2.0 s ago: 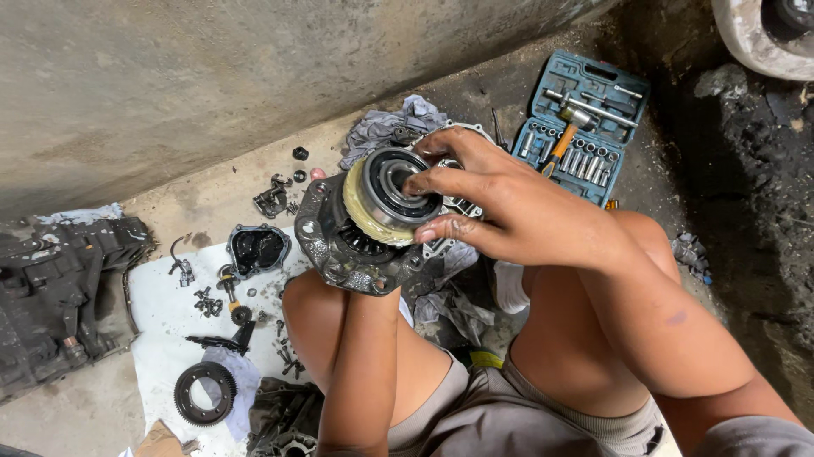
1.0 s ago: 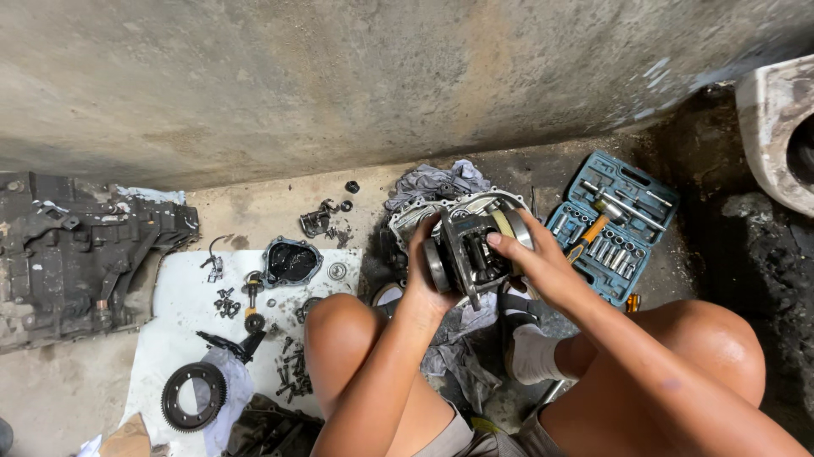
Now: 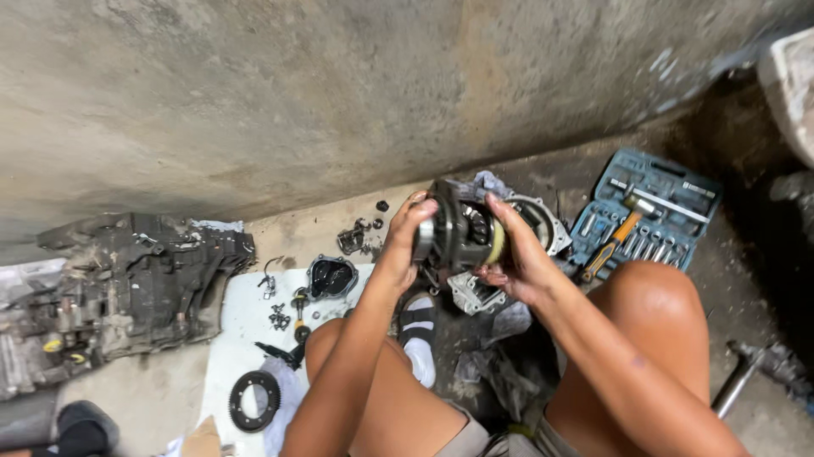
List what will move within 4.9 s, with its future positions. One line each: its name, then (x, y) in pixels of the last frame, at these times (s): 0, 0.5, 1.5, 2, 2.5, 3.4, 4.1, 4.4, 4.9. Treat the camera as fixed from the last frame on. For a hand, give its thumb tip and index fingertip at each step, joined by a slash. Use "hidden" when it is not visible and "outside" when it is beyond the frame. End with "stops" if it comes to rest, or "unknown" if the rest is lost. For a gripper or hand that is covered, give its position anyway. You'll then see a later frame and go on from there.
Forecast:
metal differential assembly with yellow gear ring: (460, 235) (453, 242) (442, 238) (433, 262) (436, 239) (377, 251) (377, 258) (379, 247) (393, 249)
left hand: (426, 204)/(442, 198) (406, 210)/(442, 226) (389, 217)/(424, 197) (384, 232)/(396, 214) (406, 259)/(395, 218) (355, 232)/(384, 213) (328, 242)/(363, 203) (322, 258)/(354, 212) (345, 261)/(372, 214)
right hand: (493, 200)/(472, 229) (499, 199)/(468, 227) (492, 214)/(462, 217) (463, 230)/(443, 231) (469, 214)/(452, 212) (415, 305)/(428, 223) (408, 304)/(430, 236) (422, 281)/(426, 222) (436, 267)/(415, 223)

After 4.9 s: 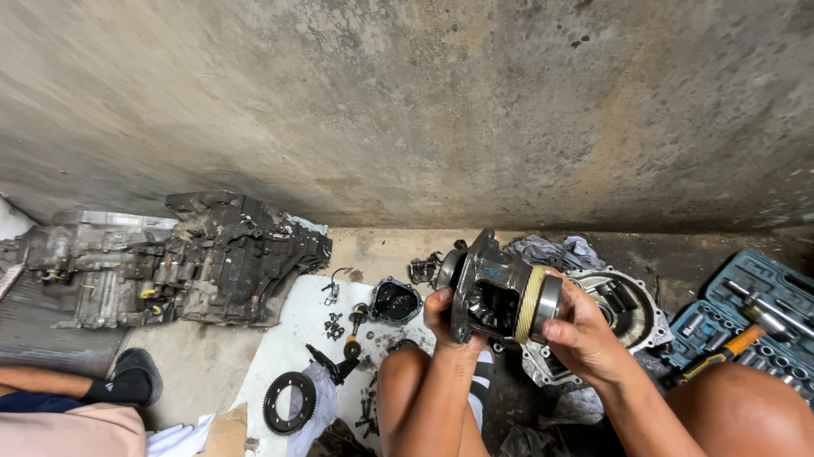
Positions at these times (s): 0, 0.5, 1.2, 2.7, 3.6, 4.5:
metal differential assembly with yellow gear ring: (496, 293) (516, 296) (544, 300) (544, 301) (549, 298) (556, 303)
left hand: (444, 292)/(478, 252) (471, 298)/(489, 248) (500, 303)/(523, 279) (516, 312)/(515, 256) (510, 303)/(523, 256) (514, 304)/(531, 263)
right hand: (548, 326)/(523, 273) (565, 297)/(542, 259) (576, 309)/(567, 273) (568, 307)/(579, 279) (571, 314)/(589, 276) (573, 317)/(599, 269)

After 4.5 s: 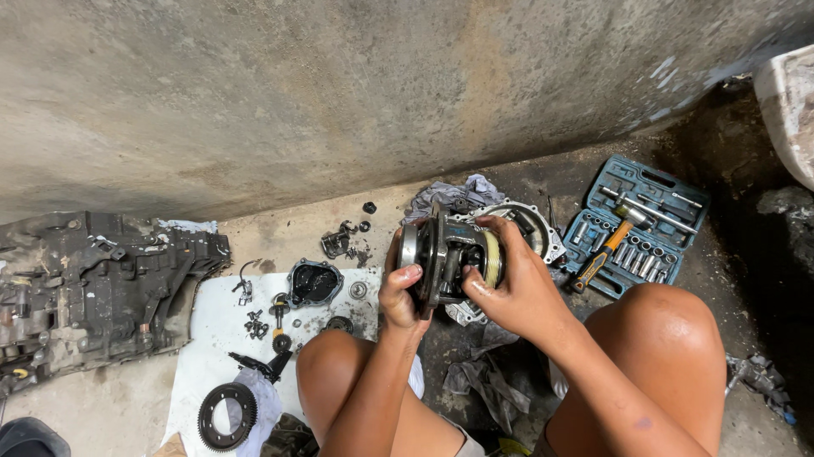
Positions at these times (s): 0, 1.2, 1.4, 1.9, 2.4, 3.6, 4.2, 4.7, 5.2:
metal differential assembly with yellow gear ring: (452, 259) (452, 262) (450, 259) (450, 262) (431, 255) (430, 254) (440, 253) (439, 255) (430, 256)
left hand: (412, 270)/(424, 222) (414, 273)/(420, 225) (408, 266)/(420, 225) (410, 271)/(420, 226) (381, 256)/(405, 236) (382, 256)/(397, 227) (404, 267)/(408, 224) (446, 260)/(398, 224) (439, 258)/(400, 225)
right hand: (467, 270)/(483, 216) (475, 261)/(481, 232) (470, 283)/(475, 230) (472, 268)/(478, 226) (469, 278)/(476, 231) (456, 292)/(475, 228) (477, 269)/(466, 227) (471, 254)/(455, 242) (466, 255)/(452, 238)

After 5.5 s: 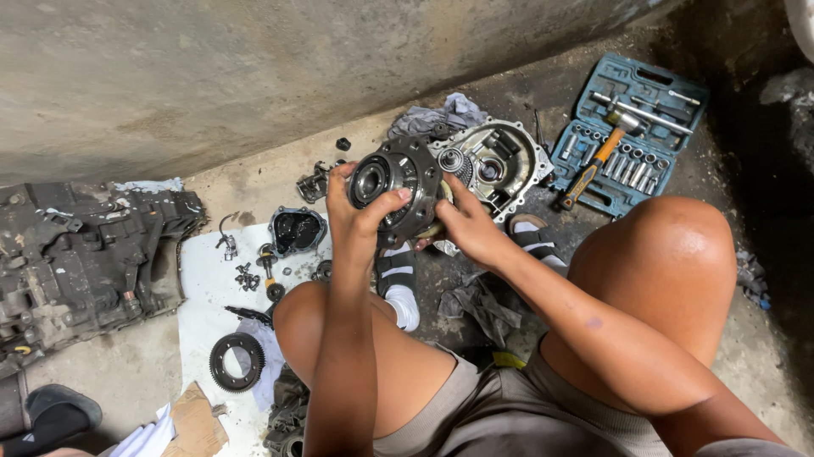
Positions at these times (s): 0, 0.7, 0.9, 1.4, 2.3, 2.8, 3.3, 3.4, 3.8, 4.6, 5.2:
metal differential assembly with yellow gear ring: (401, 193) (377, 219) (372, 218) (382, 213) (395, 207) (395, 207) (397, 207) (397, 207) (406, 208) (420, 208) (378, 214)
left hand: (399, 192)/(367, 164) (344, 231)/(345, 182) (335, 232)/(341, 184) (352, 230)/(353, 178) (364, 219)/(363, 172) (368, 221)/(363, 171) (370, 221)/(364, 170) (370, 220)/(364, 170) (363, 223)/(363, 180) (383, 235)/(382, 178) (306, 219)/(351, 168)
right hand: (438, 202)/(431, 172) (395, 234)/(402, 187) (391, 239)/(405, 182) (408, 214)/(418, 181) (415, 221)/(427, 171) (418, 218)/(425, 172) (416, 218)/(425, 175) (415, 224)/(425, 175) (429, 232)/(445, 182) (443, 199)/(450, 170) (413, 283)/(431, 176)

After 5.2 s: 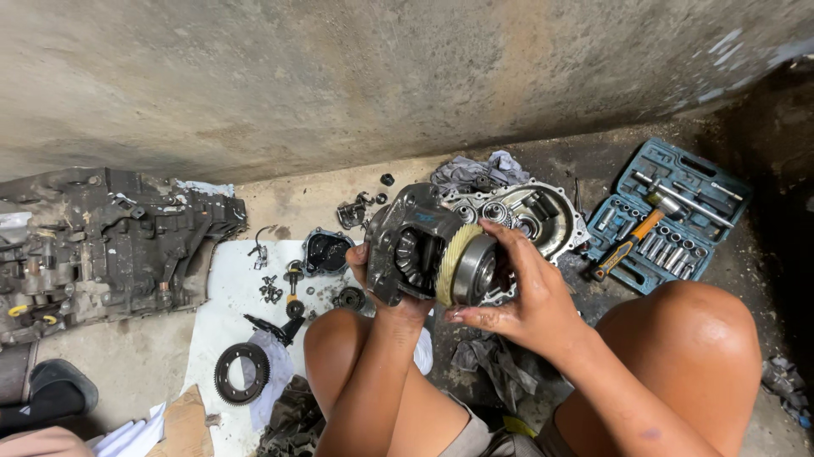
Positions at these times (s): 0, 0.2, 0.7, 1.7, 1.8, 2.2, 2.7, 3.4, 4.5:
metal differential assembly with yellow gear ring: (430, 251) (427, 249) (447, 227) (489, 219) (483, 220) (473, 217) (473, 232) (476, 235) (484, 227)
left hand: (361, 244)/(409, 205) (346, 243)/(410, 203) (390, 233)/(418, 209) (441, 218)/(452, 170) (451, 232)/(444, 173) (455, 215)/(451, 183) (401, 189)/(453, 178) (410, 185)/(454, 183) (433, 208)/(461, 197)
right hand: (455, 324)/(488, 226) (455, 323)/(486, 222) (460, 255)/(474, 193) (536, 189)/(507, 209) (530, 190)/(498, 214) (517, 190)/(471, 239) (514, 205)/(491, 237) (518, 209)/(504, 227) (497, 225)/(507, 207)

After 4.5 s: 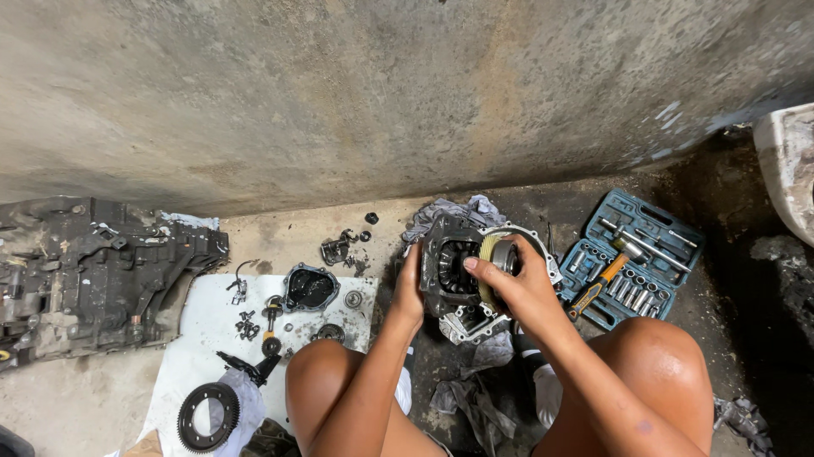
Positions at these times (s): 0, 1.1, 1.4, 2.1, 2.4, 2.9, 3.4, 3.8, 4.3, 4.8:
metal differential assembly with yellow gear ring: (463, 265) (443, 262) (443, 265) (460, 270) (462, 271) (463, 273) (460, 275) (435, 312) (449, 352) (442, 339)
left hand: (415, 246)/(442, 237) (429, 252)/(453, 251) (426, 248)/(447, 247) (443, 267)/(440, 253) (438, 262)/(432, 250) (430, 260)/(427, 246) (417, 248)/(432, 255) (393, 280)/(414, 284) (417, 328)/(434, 328) (410, 310)/(428, 306)
right hand: (473, 262)/(484, 247) (482, 291)/(470, 252) (481, 298)/(474, 252) (472, 277)/(489, 256) (480, 264)/(488, 252) (488, 256)/(491, 248) (465, 274)/(487, 252) (450, 315)/(460, 295) (468, 343)/(469, 336) (455, 335)/(466, 321)

